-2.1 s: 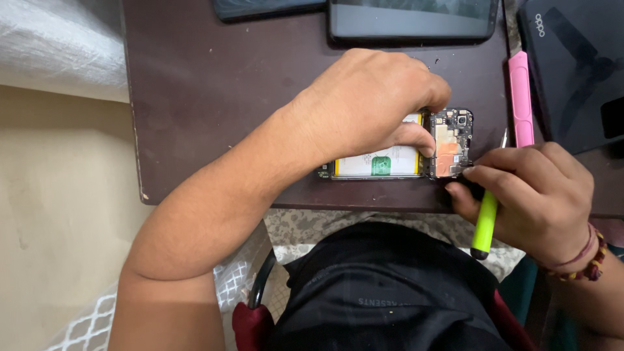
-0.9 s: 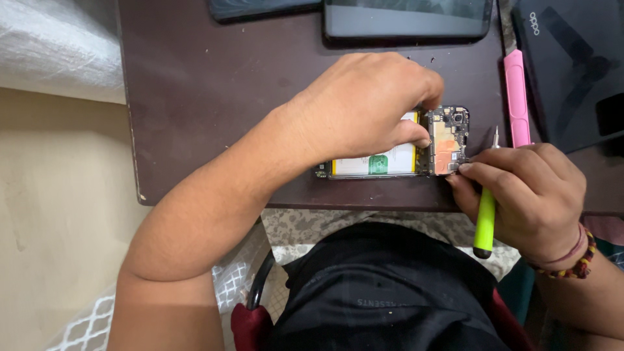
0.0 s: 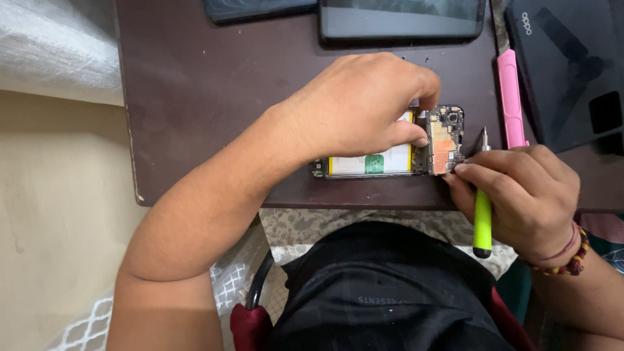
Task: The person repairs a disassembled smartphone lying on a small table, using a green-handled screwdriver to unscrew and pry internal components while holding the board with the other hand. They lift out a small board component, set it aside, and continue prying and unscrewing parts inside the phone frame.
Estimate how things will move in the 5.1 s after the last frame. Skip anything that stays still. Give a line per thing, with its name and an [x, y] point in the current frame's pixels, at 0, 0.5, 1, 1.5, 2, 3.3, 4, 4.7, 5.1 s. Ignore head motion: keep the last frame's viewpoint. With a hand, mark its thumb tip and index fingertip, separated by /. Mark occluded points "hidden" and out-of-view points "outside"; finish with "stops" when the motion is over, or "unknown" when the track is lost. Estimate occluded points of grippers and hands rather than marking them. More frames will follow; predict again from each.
green-handled screwdriver: [484, 200] [481, 198] [531, 206] [497, 125] [500, 117] [501, 104] [507, 151] [524, 182] [527, 183]
phone circuit board with copper-covered shields: [445, 140] [444, 139] [444, 138] [444, 139] [444, 140] [444, 142] [442, 144] [455, 148] [470, 142]
left hand: [419, 138]/[423, 102] [418, 137]/[423, 101] [420, 134]/[421, 99] [419, 133]/[423, 100] [421, 135]/[423, 100] [424, 139]/[423, 103] [421, 140]/[423, 106] [446, 139]/[442, 107] [455, 134]/[456, 100]
right hand: [452, 170]/[466, 168] [451, 168]/[465, 167] [489, 165]/[492, 156] [466, 124]/[463, 98] [468, 125]/[468, 95] [465, 124]/[474, 95] [471, 151]/[465, 113] [461, 208]/[481, 156] [465, 178]/[489, 154]

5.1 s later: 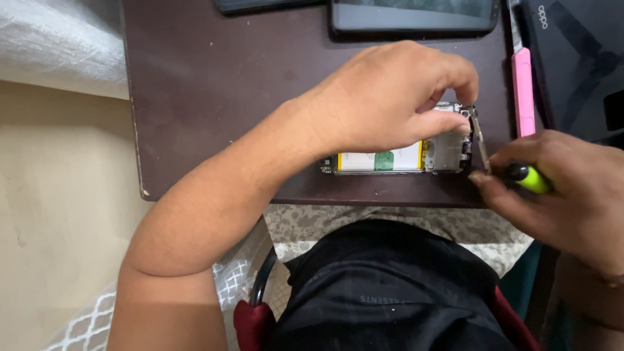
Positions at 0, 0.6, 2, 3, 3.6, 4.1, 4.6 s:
green-handled screwdriver: [537, 182] [560, 175] [620, 143] [610, 82] [522, 137] [582, 152] [562, 197]
phone circuit board with copper-covered shields: [480, 140] [502, 122] [557, 107] [508, 92] [436, 105] [394, 137] [390, 135]
left hand: [466, 131]/[467, 96] [464, 114]/[463, 84] [431, 122]/[455, 60] [471, 75]/[456, 81] [476, 54]/[440, 71] [437, 112]/[408, 107] [416, 111]/[401, 96]
right hand: [473, 177]/[499, 153] [509, 159]/[533, 163] [592, 138]/[569, 129] [568, 80]/[543, 88] [484, 146]/[465, 148] [559, 136]/[510, 156] [506, 202]/[542, 187]

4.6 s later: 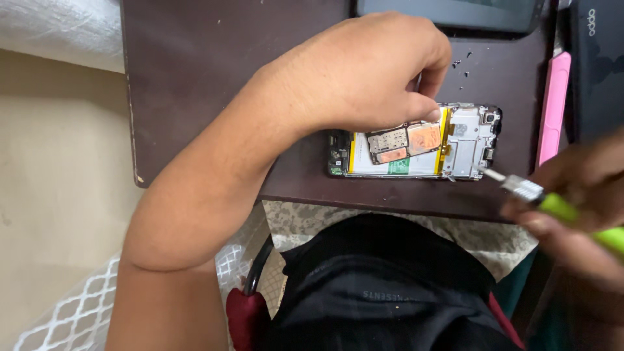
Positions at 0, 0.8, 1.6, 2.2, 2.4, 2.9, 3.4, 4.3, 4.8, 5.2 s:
green-handled screwdriver: [573, 216] [475, 226] [528, 209] [479, 79] [449, 52] [451, 72] [445, 89] [516, 209] [481, 231] [478, 236]
left hand: [432, 113]/[417, 94] [422, 136]/[418, 92] [462, 118]/[445, 93] [509, 18]/[546, 32] outside/[517, 10] outside/[495, 39] [513, 6]/[496, 45] [522, 110]/[476, 55] [416, 140]/[431, 88] [416, 149]/[429, 96]
right hand: [514, 216]/[554, 203] [433, 205]/[464, 210] [504, 203]/[528, 201] [438, 167]/[479, 121] [469, 155]/[507, 120] outside/[486, 339] outside [473, 169]/[509, 174] [445, 201]/[472, 202] [433, 193]/[462, 201]

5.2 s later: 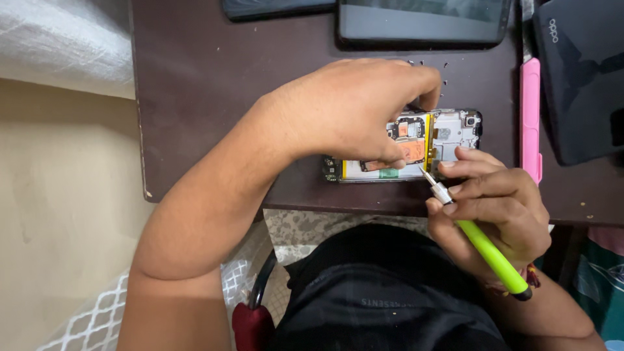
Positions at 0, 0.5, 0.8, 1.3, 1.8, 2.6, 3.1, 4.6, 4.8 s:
green-handled screwdriver: [475, 235] [459, 228] [453, 224] [460, 217] [463, 219] [457, 221] [456, 228] [458, 217] [455, 218]
left hand: [408, 155]/[417, 104] [394, 153]/[417, 110] [398, 151]/[419, 108] [397, 148]/[418, 108] [393, 149]/[419, 109] [396, 150]/[421, 108] [388, 153]/[419, 110] [398, 156]/[419, 110] [395, 155]/[421, 109]
right hand: [429, 197]/[456, 202] [415, 199]/[436, 204] [414, 196]/[434, 201] [415, 191]/[435, 191] [413, 192]/[435, 192] [415, 192]/[437, 195] [417, 195]/[440, 200] [418, 187]/[440, 194] [415, 190]/[439, 197]

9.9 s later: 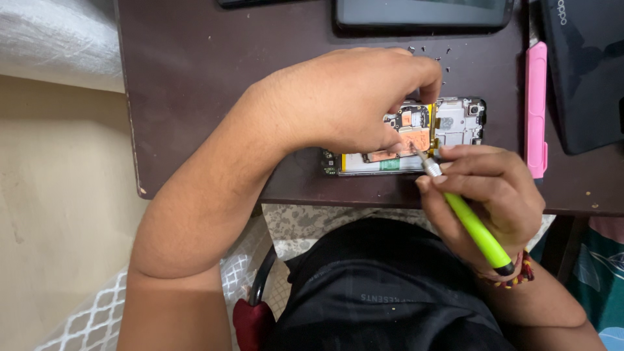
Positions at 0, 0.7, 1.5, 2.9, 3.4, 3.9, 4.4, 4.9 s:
green-handled screwdriver: [461, 209] [450, 207] [453, 210] [432, 221] [522, 253] [454, 220] [438, 212] [439, 213]
left hand: [402, 149]/[422, 97] [394, 147]/[423, 97] [395, 145]/[424, 97] [399, 134]/[419, 96] [391, 120]/[423, 92] [379, 130]/[415, 92] stops
right hand: [421, 178]/[447, 180] [415, 178]/[438, 180] [420, 180]/[441, 183] [421, 179]/[399, 154] [512, 222]/[487, 192] [423, 199]/[448, 201] [411, 194]/[427, 195] [410, 195]/[430, 197]

